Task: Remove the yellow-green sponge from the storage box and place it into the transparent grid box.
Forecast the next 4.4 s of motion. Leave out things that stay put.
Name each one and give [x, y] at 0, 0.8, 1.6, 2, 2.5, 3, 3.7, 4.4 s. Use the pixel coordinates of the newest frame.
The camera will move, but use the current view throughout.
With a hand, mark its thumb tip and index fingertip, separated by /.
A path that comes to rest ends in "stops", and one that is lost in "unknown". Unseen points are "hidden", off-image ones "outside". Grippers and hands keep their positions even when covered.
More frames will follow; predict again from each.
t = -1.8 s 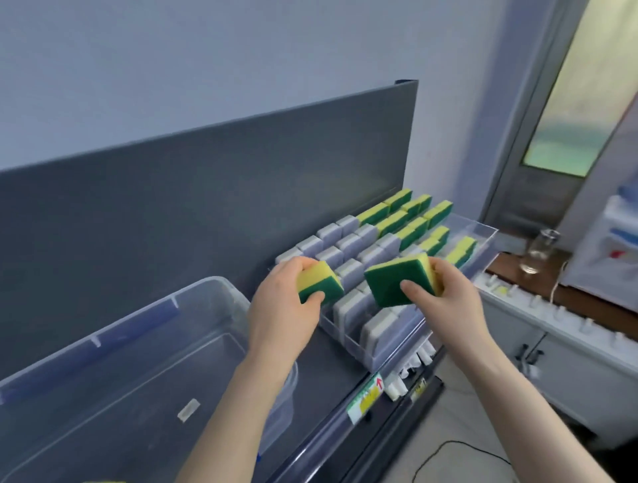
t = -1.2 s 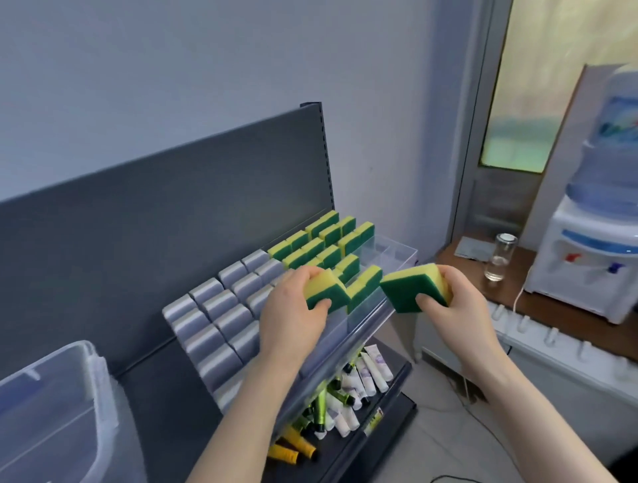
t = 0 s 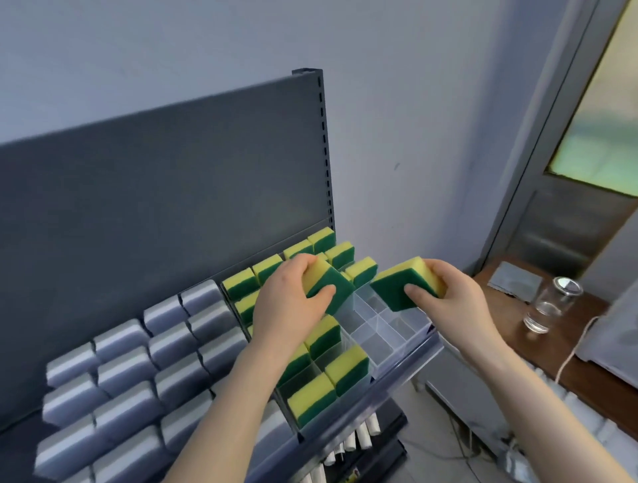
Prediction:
yellow-green sponge: [327, 282] [348, 305] [354, 313] stops
left hand: [332, 284]/[320, 261] [356, 306]/[354, 289] [377, 312]/[362, 288] [310, 318]/[287, 293] outside unknown
right hand: [407, 286]/[411, 264] [398, 284]/[381, 270] [389, 301]/[371, 293] [348, 290]/[325, 266] [183, 414]/[148, 374] outside outside outside

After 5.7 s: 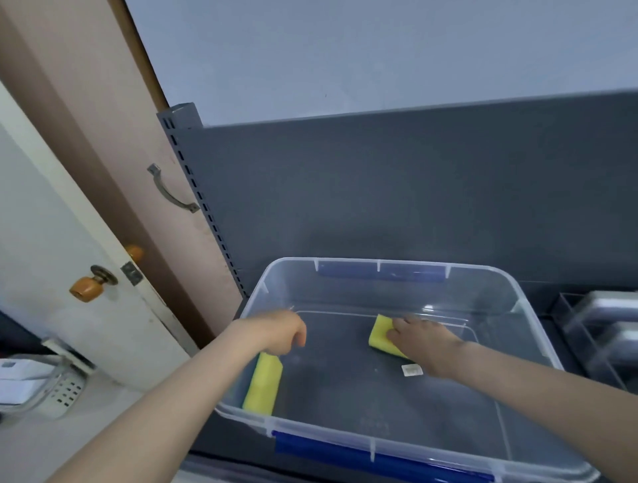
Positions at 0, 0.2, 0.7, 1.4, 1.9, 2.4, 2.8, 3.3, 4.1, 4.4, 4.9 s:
yellow-green sponge: [263, 383] [263, 383] [295, 390] [334, 359] [380, 312] [503, 325] outside hidden hidden hidden hidden
yellow-green sponge: [388, 337] [387, 336] [389, 328] [414, 336] [481, 329] outside outside hidden hidden hidden outside
left hand: [276, 336]/[303, 342] [267, 357]/[284, 367] [299, 363]/[304, 365] [340, 359]/[334, 332] [379, 307]/[382, 284] [483, 325]/[497, 296] outside unknown
right hand: [422, 350]/[396, 332] [421, 350]/[397, 332] [408, 337]/[398, 327] [422, 344]/[420, 317] [481, 327]/[493, 302] outside outside unknown

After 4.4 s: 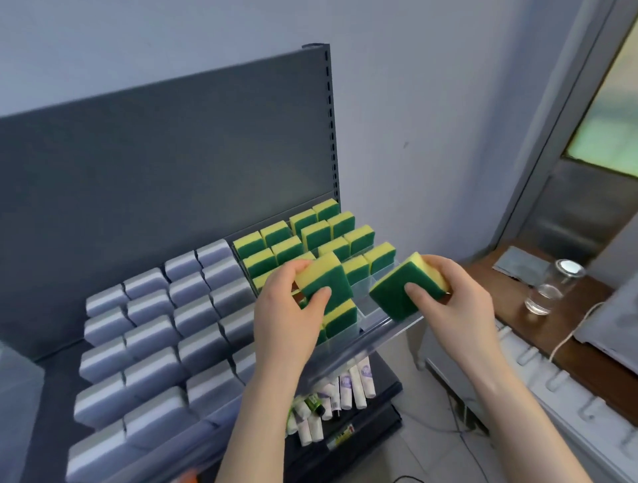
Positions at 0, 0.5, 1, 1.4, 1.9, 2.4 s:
yellow-green sponge: [324, 282] [360, 262] [370, 270] [377, 290] stops
yellow-green sponge: [408, 287] [412, 248] [411, 256] [408, 268] [402, 280] [403, 278]
left hand: [327, 286]/[313, 258] [365, 269]/[358, 250] [377, 279]/[370, 264] [377, 297]/[376, 283] [383, 296]/[371, 281] [390, 298]/[370, 271]
right hand: [410, 285]/[416, 260] [413, 250]/[415, 225] [413, 263]/[409, 242] [411, 271]/[395, 253] [408, 278]/[392, 276] [405, 283]/[382, 268]

